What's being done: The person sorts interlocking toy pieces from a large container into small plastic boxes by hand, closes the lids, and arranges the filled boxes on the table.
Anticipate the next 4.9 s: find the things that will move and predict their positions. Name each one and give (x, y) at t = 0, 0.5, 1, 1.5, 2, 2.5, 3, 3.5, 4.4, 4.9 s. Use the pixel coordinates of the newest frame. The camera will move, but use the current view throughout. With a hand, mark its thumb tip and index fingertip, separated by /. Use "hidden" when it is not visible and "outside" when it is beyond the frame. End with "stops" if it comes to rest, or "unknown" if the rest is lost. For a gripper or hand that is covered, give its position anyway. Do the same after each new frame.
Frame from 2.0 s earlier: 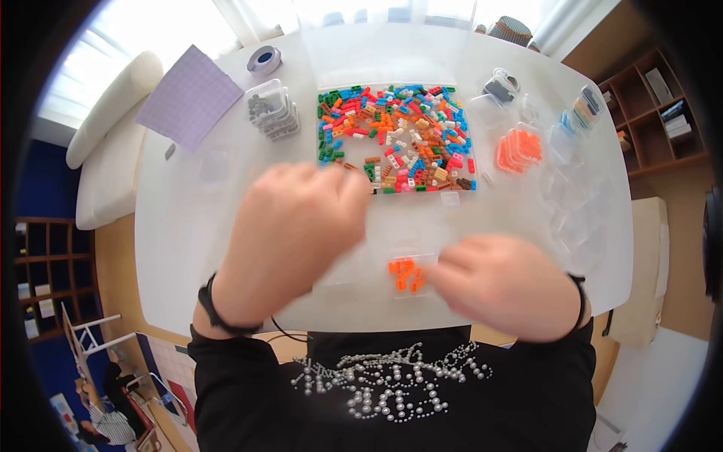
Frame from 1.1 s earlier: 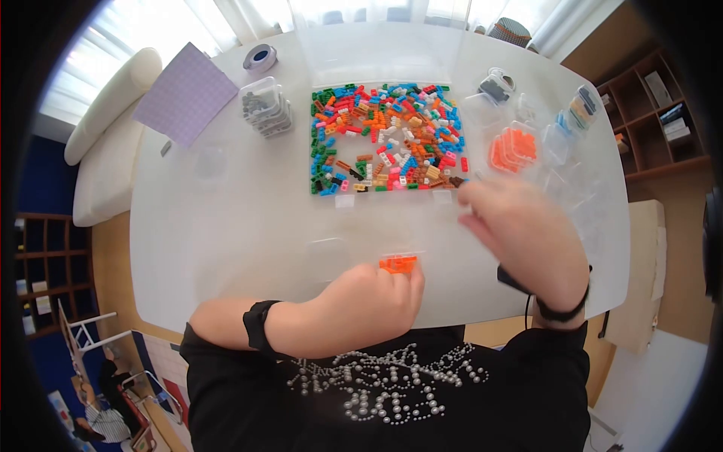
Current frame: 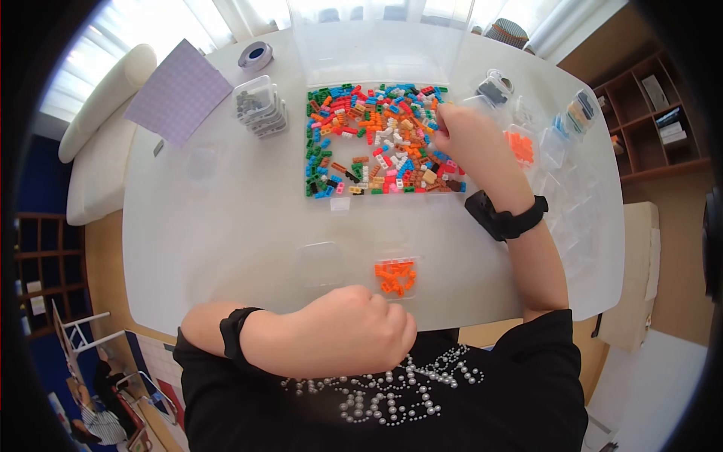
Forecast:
handful of orange bricks: hidden hidden hidden (435, 126) hidden hidden hidden (450, 207) hidden hidden
left hand: (372, 328)/(370, 327) (368, 323)/(365, 323) (368, 322)/(366, 321) (365, 322)/(364, 323) (367, 323)/(364, 322) (365, 321)/(363, 320) (357, 321)/(360, 318) (347, 318)/(355, 313) (347, 122)/(349, 118) (361, 121)/(358, 119)
right hand: (443, 133)/(448, 129) (420, 143)/(424, 139) (419, 156)/(419, 147) (437, 103)/(438, 110) (417, 140)/(428, 133) (412, 145)/(413, 140) (400, 154)/(401, 147) (445, 215)/(451, 200) (474, 238)/(473, 234) (479, 247)/(478, 242)

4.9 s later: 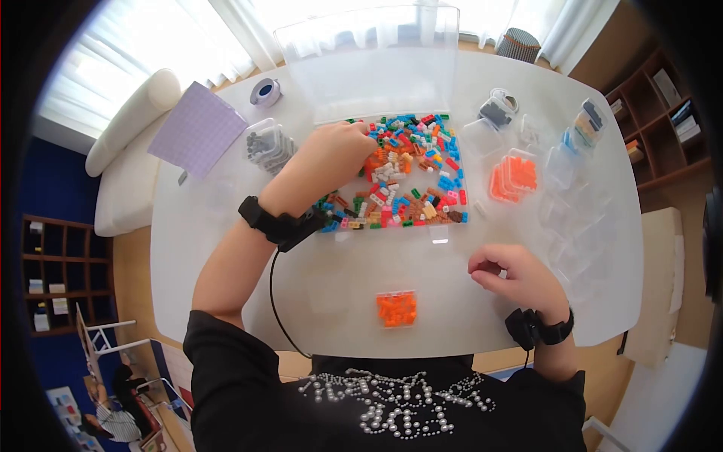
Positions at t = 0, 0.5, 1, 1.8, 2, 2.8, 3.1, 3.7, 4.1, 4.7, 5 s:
small green brick: hidden hidden hidden hidden hidden hidden hidden hidden hidden (395, 312) (372, 302)
left hand: (362, 157)/(359, 154) (364, 159)/(359, 156) (376, 170)/(369, 166) (367, 155)/(370, 152) (376, 151)/(382, 145) (373, 168)/(367, 166) (365, 170)/(366, 166) (379, 357)/(397, 341) (388, 323)/(401, 307) (372, 322)/(369, 321) (378, 318)/(377, 319)

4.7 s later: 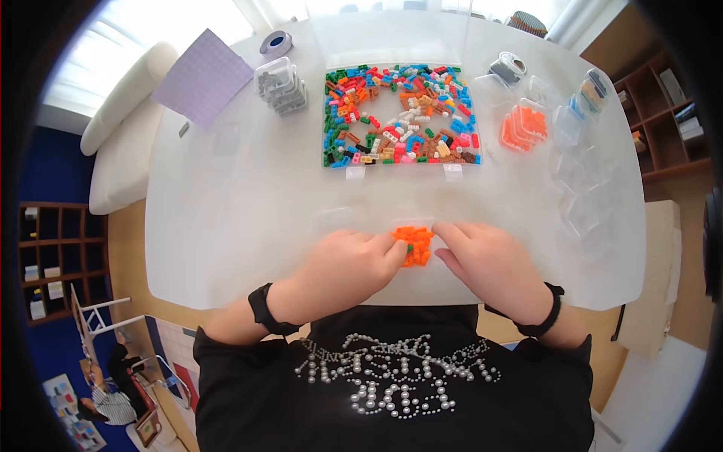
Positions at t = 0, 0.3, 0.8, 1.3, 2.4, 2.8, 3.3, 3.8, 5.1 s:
small clear box filled with orange bricks: (412, 245) (412, 245) (412, 245) (412, 245) (491, 167) (537, 113) (536, 112) (533, 111) (541, 114)
small clear hinged plastic box: (491, 93) (491, 93) (491, 93) (491, 93) (491, 93) (491, 93) (491, 93) (491, 93) (510, 91)
small green brick: (410, 249) (387, 234) (340, 204) hidden hidden hidden hidden hidden hidden
orange brick: hidden (427, 242) (476, 199) hidden hidden hidden hidden hidden hidden
left hand: (385, 260)/(383, 257) (391, 257)/(391, 257) (329, 211)/(328, 202) (365, 118)/(353, 117) (313, 177)/(313, 180) (318, 176)/(316, 178) (517, 116)/(491, 98) (529, 121)/(513, 118) (506, 110)/(496, 81)
right hand: (448, 254)/(447, 241) (445, 249)/(442, 240) (485, 207)/(486, 198) (422, 203)/(417, 184) (504, 189)/(492, 148) (544, 133)/(532, 95) (544, 106)/(539, 114) (543, 102)/(530, 110) (592, 235)/(589, 206)

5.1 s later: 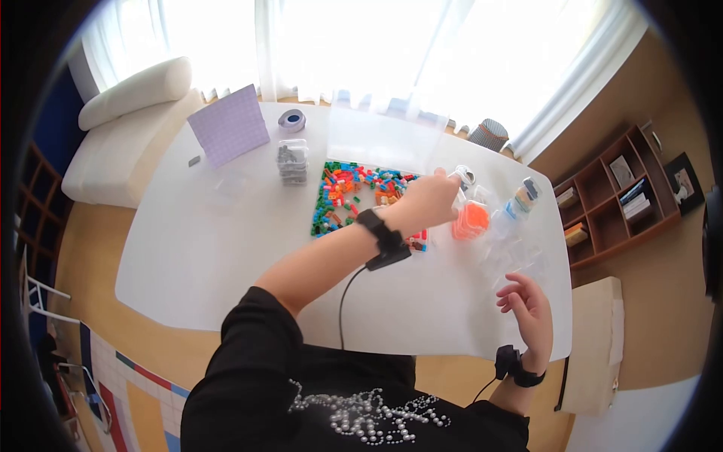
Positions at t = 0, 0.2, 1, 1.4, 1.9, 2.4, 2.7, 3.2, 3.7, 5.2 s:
small clear hinged plastic box: (456, 199) (414, 288) (367, 298) (365, 301) (359, 289) (364, 271) (371, 284) (359, 331) (359, 335) (354, 276)
left hand: (450, 213)/(448, 191) (415, 304)/(414, 269) (365, 324)/(374, 287) (365, 324)/(379, 278) (360, 312)/(376, 261) (352, 275)/(370, 235) (353, 285)/(381, 262) (354, 335)/(395, 310) (342, 357)/(389, 319) (337, 266)/(355, 256)
right hand: (506, 295)/(505, 277) (451, 317)/(453, 293) (375, 314)/(381, 300) (386, 315)/(387, 306) (386, 305)/(386, 297) (378, 287)/(379, 265) (388, 306)/(386, 275) (379, 337)/(374, 325) (384, 329)/(375, 328) (379, 276)/(371, 264)

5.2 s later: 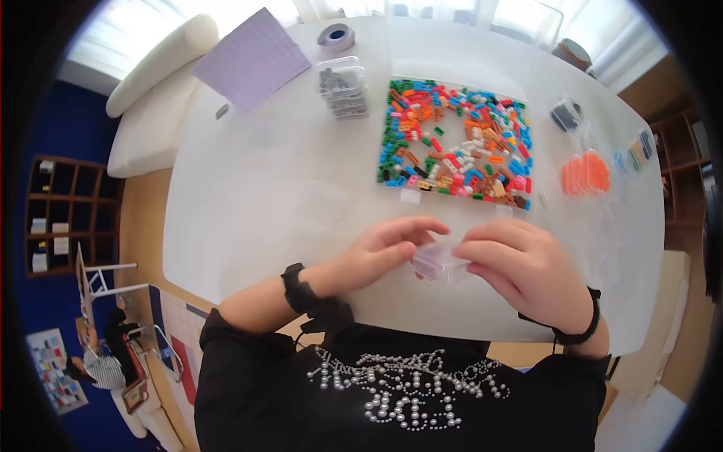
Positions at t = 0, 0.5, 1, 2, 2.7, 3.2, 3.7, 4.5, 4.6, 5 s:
small clear hinged plastic box: (441, 262) (435, 275) (453, 258) (448, 270) (456, 264) (457, 271) stops
left hand: (415, 247)/(442, 224) (430, 259)/(446, 236) (431, 274)/(453, 240) (430, 295)/(451, 241) (430, 304)/(455, 236) (413, 177)/(428, 143) (391, 123)/(391, 94) (371, 133)/(365, 114) (371, 133)/(364, 114) (385, 143)/(378, 123)
right hand: (476, 268)/(467, 254) (447, 285)/(440, 252) (463, 249)/(452, 233) (455, 283)/(456, 262) (474, 249)/(478, 241) (504, 173)/(503, 163) (498, 146)/(498, 143) (471, 119)/(473, 116) stops

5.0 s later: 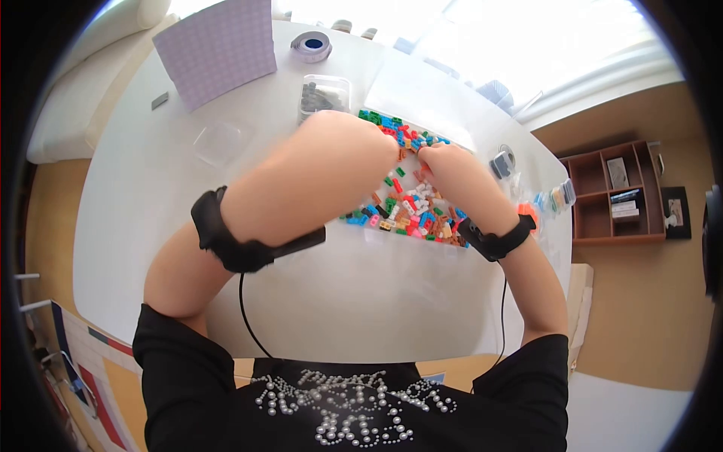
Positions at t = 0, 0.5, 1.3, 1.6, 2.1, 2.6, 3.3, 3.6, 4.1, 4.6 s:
few orange bricks: hidden (449, 285) (416, 303) (416, 303) (416, 303) (416, 303) (416, 303) hidden hidden hidden
orange brick: hidden hidden hidden hidden hidden (442, 332) (413, 312) stops
left hand: (376, 186)/(373, 163) (353, 323)/(379, 307) (368, 158)/(366, 155) (362, 172)/(363, 167) (364, 164)/(370, 165) (369, 161)/(373, 161) (361, 166)/(362, 164) (400, 270)/(402, 261) (407, 296)/(407, 291) (411, 287)/(425, 286)
right hand: (430, 168)/(430, 164) (448, 286)/(451, 279) (446, 252)/(445, 242) (404, 153)/(402, 149) (396, 165)/(393, 156) (449, 329)/(445, 316) (430, 321)/(428, 307) (452, 326)/(453, 316) (430, 345)/(430, 337) (436, 364)/(433, 358)

